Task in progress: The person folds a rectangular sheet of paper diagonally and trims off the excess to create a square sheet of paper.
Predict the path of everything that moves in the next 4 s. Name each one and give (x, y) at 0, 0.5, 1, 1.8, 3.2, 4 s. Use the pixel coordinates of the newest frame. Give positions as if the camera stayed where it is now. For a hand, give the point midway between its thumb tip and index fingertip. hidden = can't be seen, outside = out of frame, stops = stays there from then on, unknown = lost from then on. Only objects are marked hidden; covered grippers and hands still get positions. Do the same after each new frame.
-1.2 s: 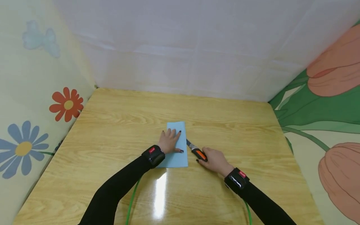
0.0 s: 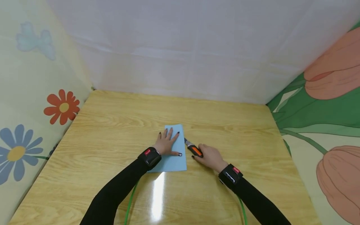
black and orange utility knife: (193, 149) (194, 147) (193, 144) (195, 141) (194, 137) (196, 136)
right hand: (191, 156) (191, 154) (191, 151) (193, 146) (192, 143) (196, 143)

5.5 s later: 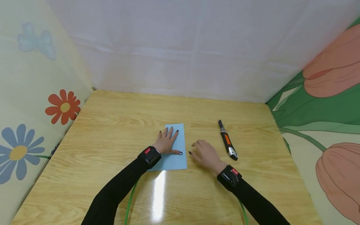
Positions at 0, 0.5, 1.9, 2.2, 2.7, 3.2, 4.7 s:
light blue paper sheet: (173, 155) (173, 155) (173, 155) (173, 155) (173, 155) (175, 149) (170, 141)
light blue paper strip: (177, 146) (177, 146) (192, 144) (204, 143) (209, 143) stops
left hand: (174, 142) (172, 141) (158, 158) (160, 158) (159, 160) (159, 159) (145, 151)
right hand: (188, 150) (171, 164) (188, 161) (200, 159) (192, 159) (165, 164) (177, 153)

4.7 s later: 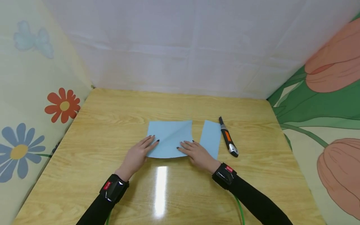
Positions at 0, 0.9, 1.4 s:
right hand: (178, 151) (172, 159) (148, 162)

